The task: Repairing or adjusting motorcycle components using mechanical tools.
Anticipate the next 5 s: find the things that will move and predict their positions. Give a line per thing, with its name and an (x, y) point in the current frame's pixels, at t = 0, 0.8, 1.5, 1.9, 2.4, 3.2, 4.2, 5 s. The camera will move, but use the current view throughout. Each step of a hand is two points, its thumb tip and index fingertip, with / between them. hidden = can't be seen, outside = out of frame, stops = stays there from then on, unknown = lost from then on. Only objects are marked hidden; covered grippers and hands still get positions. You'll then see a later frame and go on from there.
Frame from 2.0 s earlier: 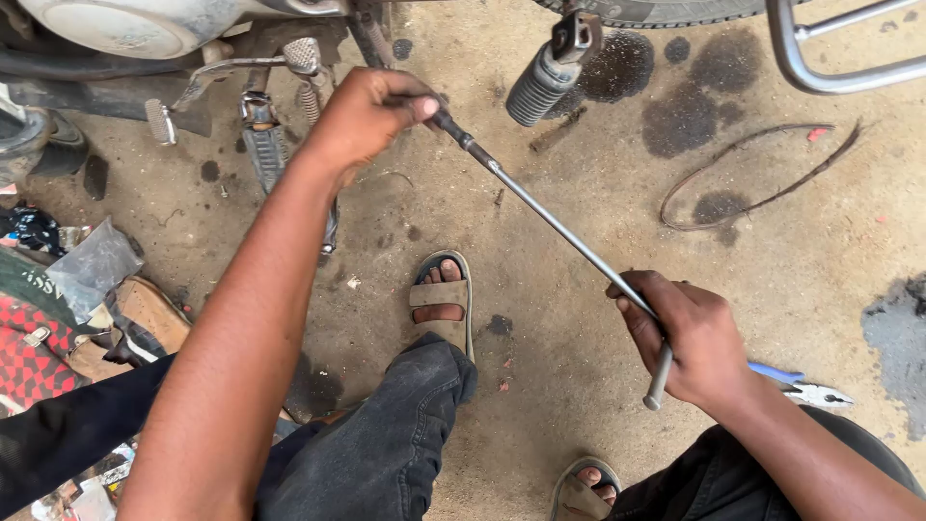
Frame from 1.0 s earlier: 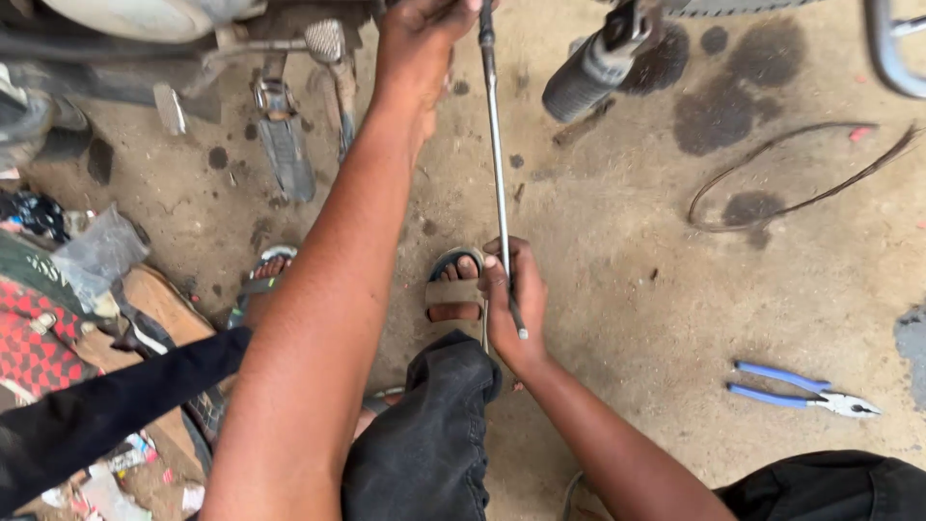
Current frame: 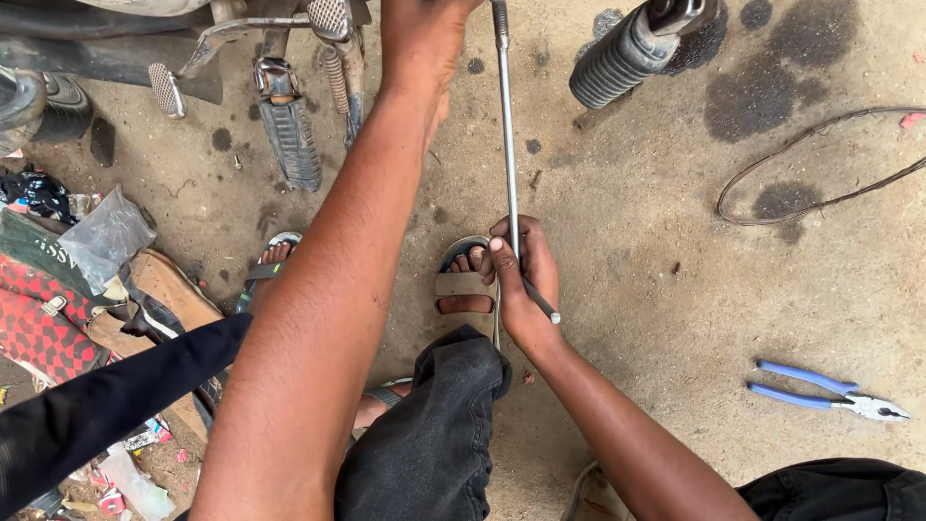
steel T-handle socket wrench: (509, 145) (494, 133) (473, 145) (477, 141) (471, 139) (494, 138) (492, 120) (476, 119)
left hand: outside outside outside/(496, 45) outside/(495, 23) outside/(498, 31) (498, 7)/(510, 27) outside/(501, 15) outside/(490, 3)
right hand: (496, 242)/(495, 233) (480, 243)/(468, 241) (487, 267)/(463, 310) (509, 272)/(460, 296) (455, 308)/(469, 257) (510, 286)/(511, 286) (494, 278)/(489, 275) (492, 281)/(478, 291)

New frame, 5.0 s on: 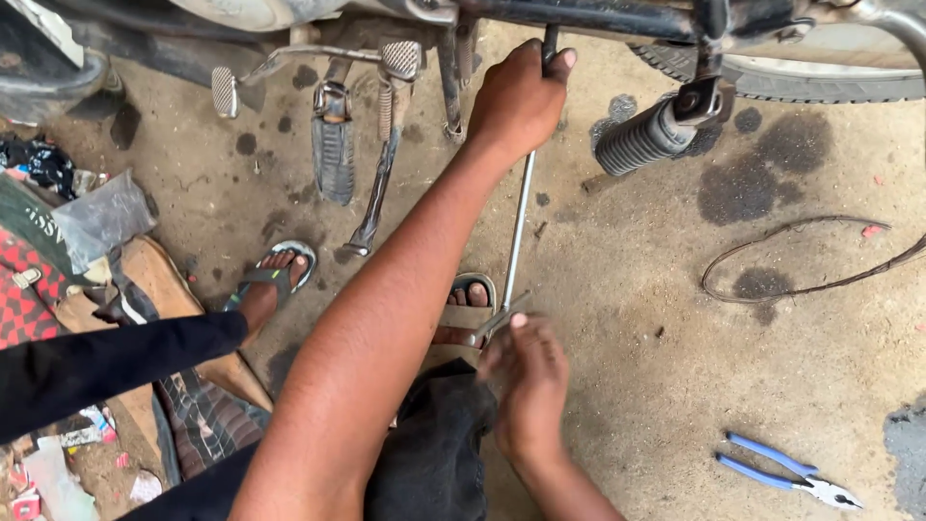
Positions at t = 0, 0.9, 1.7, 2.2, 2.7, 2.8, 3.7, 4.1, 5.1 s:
steel T-handle socket wrench: (528, 177) (531, 178) (562, 182) (521, 189) (544, 199) (540, 201) (539, 153) (541, 158) (537, 161)
left hand: (567, 53)/(549, 85) (570, 54)/(556, 94) (593, 76)/(573, 116) (565, 73)/(573, 120) (561, 112)/(559, 153) (555, 112)/(555, 148) (566, 52)/(568, 87) (566, 55)/(567, 88) (564, 64)/(556, 97)
right hand: (524, 320)/(509, 328) (548, 285)/(492, 282) (547, 321)/(549, 337) (455, 316)/(483, 271) (561, 302)/(502, 298) (564, 311)/(497, 312) (522, 281)/(515, 256) (554, 287)/(502, 284) (551, 306)/(513, 313)

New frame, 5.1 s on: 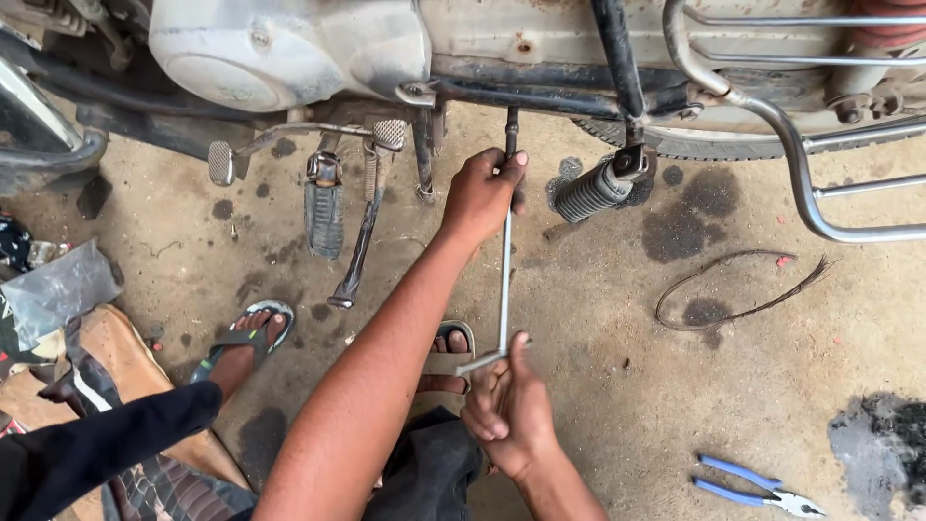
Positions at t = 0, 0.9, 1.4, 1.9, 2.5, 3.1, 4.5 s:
steel T-handle socket wrench: (508, 234) (517, 232) (508, 231) (516, 235) (516, 245) (519, 247) (490, 265)
left hand: (527, 159)/(522, 183) (535, 161)/(530, 183) (526, 161)/(520, 178) (533, 153)/(528, 180) (535, 159)/(524, 185) (459, 180)/(467, 180) (448, 124)/(465, 121)
right hand: (527, 362)/(492, 371) (510, 353)/(497, 336) (483, 361)/(500, 341) (479, 330)/(518, 291) (508, 321)/(492, 312) (518, 329)/(503, 331) (496, 354)/(491, 352)

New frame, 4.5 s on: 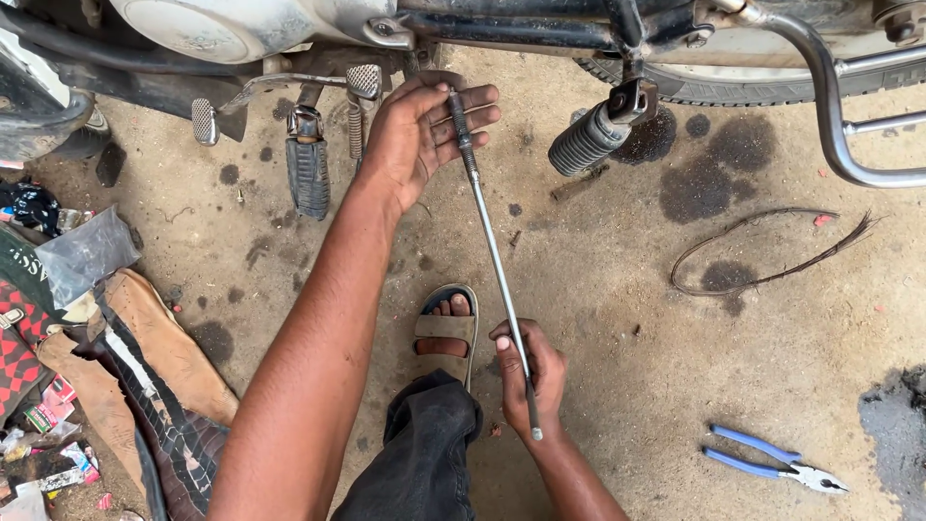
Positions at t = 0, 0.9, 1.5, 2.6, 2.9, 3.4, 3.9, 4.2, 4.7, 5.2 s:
steel T-handle socket wrench: (492, 243) (506, 218) (521, 191) (517, 194) (502, 200) (491, 222) (538, 250) (551, 240) (541, 241) (534, 245)
left hand: (441, 88)/(459, 83) (474, 53)/(483, 52) (515, 48)/(510, 9) (525, 53)/(513, 6) (524, 143)/(495, 67) (500, 266)/(496, 271) (554, 276)/(561, 282) (565, 260)/(571, 270) (557, 234)/(569, 258) (549, 225)/(553, 253)
right hand: (501, 336)/(497, 334) (513, 330)/(504, 325) (510, 310)/(508, 297) (500, 314)/(490, 303) (467, 314)/(457, 300) (469, 320)/(489, 318) (543, 363)/(519, 328) (564, 447)/(633, 479) (563, 463)/(509, 440) (554, 413)/(507, 426)

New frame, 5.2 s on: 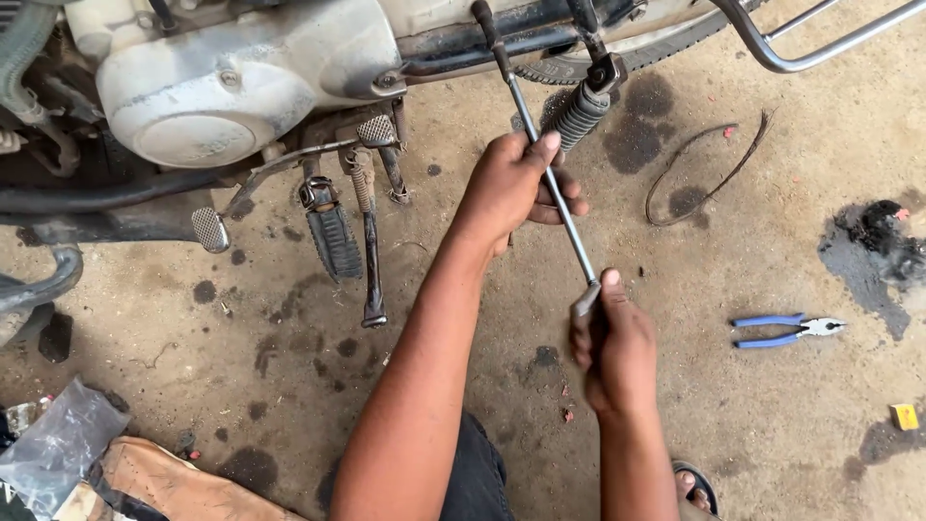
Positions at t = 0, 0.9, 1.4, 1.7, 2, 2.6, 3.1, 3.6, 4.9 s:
steel T-handle socket wrench: (543, 159) (526, 163) (529, 162) (530, 156) (529, 159) (522, 170) (541, 161) (538, 164) (553, 162)
left hand: (552, 135)/(557, 161) (533, 120)/(539, 147) (537, 119)/(539, 136) (533, 119)/(533, 125) (527, 103)/(534, 128) (515, 95)/(528, 120) (520, 84)/(539, 108) (526, 87)/(542, 107) (584, 157)/(598, 155)
right hand: (614, 278)/(585, 312) (599, 287)/(545, 300) (591, 280)/(533, 297) (592, 278)/(587, 286) (585, 276)/(529, 312) (585, 278)/(561, 345) (621, 267)/(553, 273) (635, 228)/(558, 262) (573, 250)/(585, 220)

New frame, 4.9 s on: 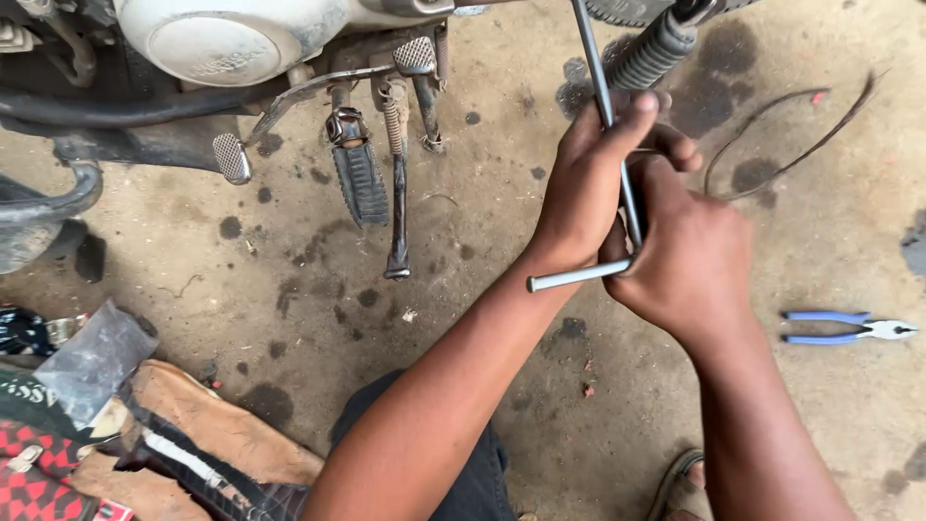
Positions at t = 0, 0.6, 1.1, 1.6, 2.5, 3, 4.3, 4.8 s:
steel T-handle socket wrench: (605, 109) (614, 111) (565, 145) (586, 140) (576, 133) (561, 133) (804, 113) (802, 129)
ribbed rubber passenger footpeg: (651, 55) (651, 55) (651, 55) (651, 55) (651, 55) (651, 55) (651, 55) (650, 32)
left hand: (644, 104)/(663, 103) (654, 119)/(673, 114) (565, 90)/(576, 92) (583, 122)/(579, 101) (598, 137)/(615, 140) (584, 123)/(579, 120) (661, 129)/(668, 59) (653, 118)/(667, 32)
right hand: (616, 218)/(635, 183) (604, 211)/(631, 179) (566, 247)/(572, 252) (589, 213)/(600, 222) (578, 220)/(584, 203) (563, 221)/(570, 221) (799, 133)/(800, 129) (795, 136)/(795, 127)

